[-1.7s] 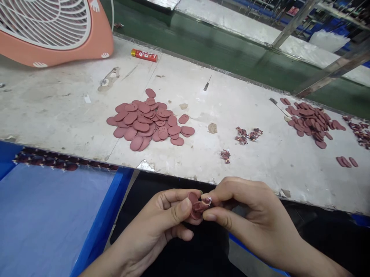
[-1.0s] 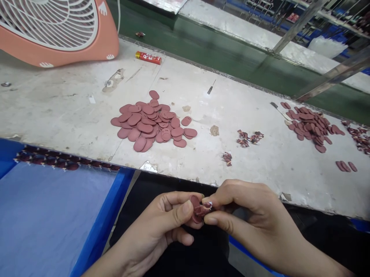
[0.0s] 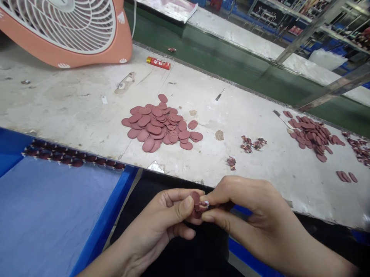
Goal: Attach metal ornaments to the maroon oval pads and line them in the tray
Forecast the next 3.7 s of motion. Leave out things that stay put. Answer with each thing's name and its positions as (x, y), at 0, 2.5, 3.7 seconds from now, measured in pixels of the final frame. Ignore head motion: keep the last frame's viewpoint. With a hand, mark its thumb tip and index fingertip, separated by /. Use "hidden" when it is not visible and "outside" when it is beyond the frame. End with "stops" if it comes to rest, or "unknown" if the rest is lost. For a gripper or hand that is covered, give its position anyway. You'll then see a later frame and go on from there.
maroon oval pad: (196, 205) (187, 202) (175, 196)
small metal ornament: (203, 206) (198, 221) (183, 204)
left hand: (198, 195)/(205, 200) (190, 212)/(194, 193) (175, 200)/(186, 185)
right hand: (205, 213)/(204, 215) (204, 221)/(194, 218) (218, 210)/(211, 192)

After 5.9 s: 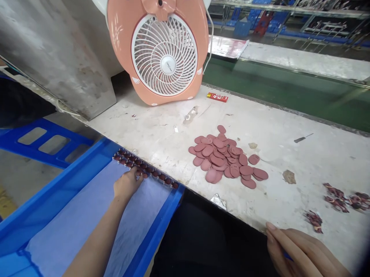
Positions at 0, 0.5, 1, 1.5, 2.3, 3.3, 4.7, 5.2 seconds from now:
left hand: (143, 176)/(139, 174) (145, 173)/(140, 170) (146, 170)/(141, 168) (141, 177)/(137, 175) (140, 169)/(135, 166) (214, 179)/(207, 174) unknown
right hand: (271, 230)/(271, 227) (268, 229)/(271, 230) (266, 228)/(268, 227) (267, 230)/(270, 231) (338, 238)/(340, 233) (288, 112)/(289, 109) unknown

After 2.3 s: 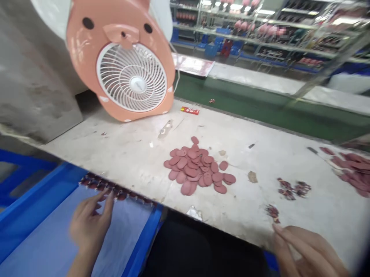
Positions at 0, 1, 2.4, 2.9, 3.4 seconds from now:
maroon oval pad: (186, 188) (186, 190) hidden hidden (226, 255)
clear glue bottle with needle tip: (243, 157) (243, 157) (243, 157) (243, 157) (270, 165)
left hand: (114, 191)/(108, 188) (187, 191)/(183, 187) unknown
right hand: (287, 226)/(286, 222) (247, 122)/(248, 119) unknown

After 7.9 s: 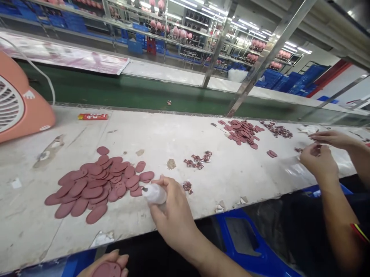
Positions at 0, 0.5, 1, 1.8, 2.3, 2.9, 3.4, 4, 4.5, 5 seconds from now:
small metal ornament: (187, 187) (190, 202) (193, 223) (150, 276) outside outside outside outside outside outside
clear glue bottle with needle tip: (156, 195) (162, 201) stops
right hand: (153, 207)/(154, 185) (196, 189)/(183, 190) (194, 221)/(182, 217) outside outside outside outside outside outside outside

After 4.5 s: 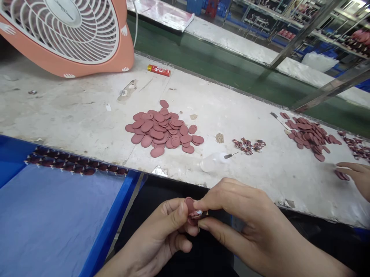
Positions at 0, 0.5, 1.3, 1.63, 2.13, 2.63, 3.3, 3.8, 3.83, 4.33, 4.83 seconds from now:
maroon oval pad: (190, 209) (185, 212) (163, 185) (78, 185) (88, 172) hidden hidden hidden hidden hidden hidden
small metal ornament: (198, 215) (191, 212) (150, 198) (67, 192) (87, 178) hidden hidden hidden hidden hidden hidden
clear glue bottle with needle tip: (213, 162) (213, 162) (213, 162) (213, 162) (213, 162) (213, 162) (213, 162) (213, 162) (213, 162) (225, 165) (218, 174)
maroon oval pad: (157, 152) (157, 152) (157, 152) (157, 152) (157, 152) (157, 152) (157, 152) (157, 152) (157, 152) (158, 152) (182, 192)
left hand: (190, 205)/(196, 214) (179, 199)/(192, 214) (166, 201)/(154, 193) (75, 191)/(61, 190) (93, 174)/(83, 177) (95, 174)/(85, 176) (95, 175)/(87, 177) unknown
right hand: (204, 221)/(197, 217) (201, 219)/(193, 207) (165, 208)/(159, 194) unknown

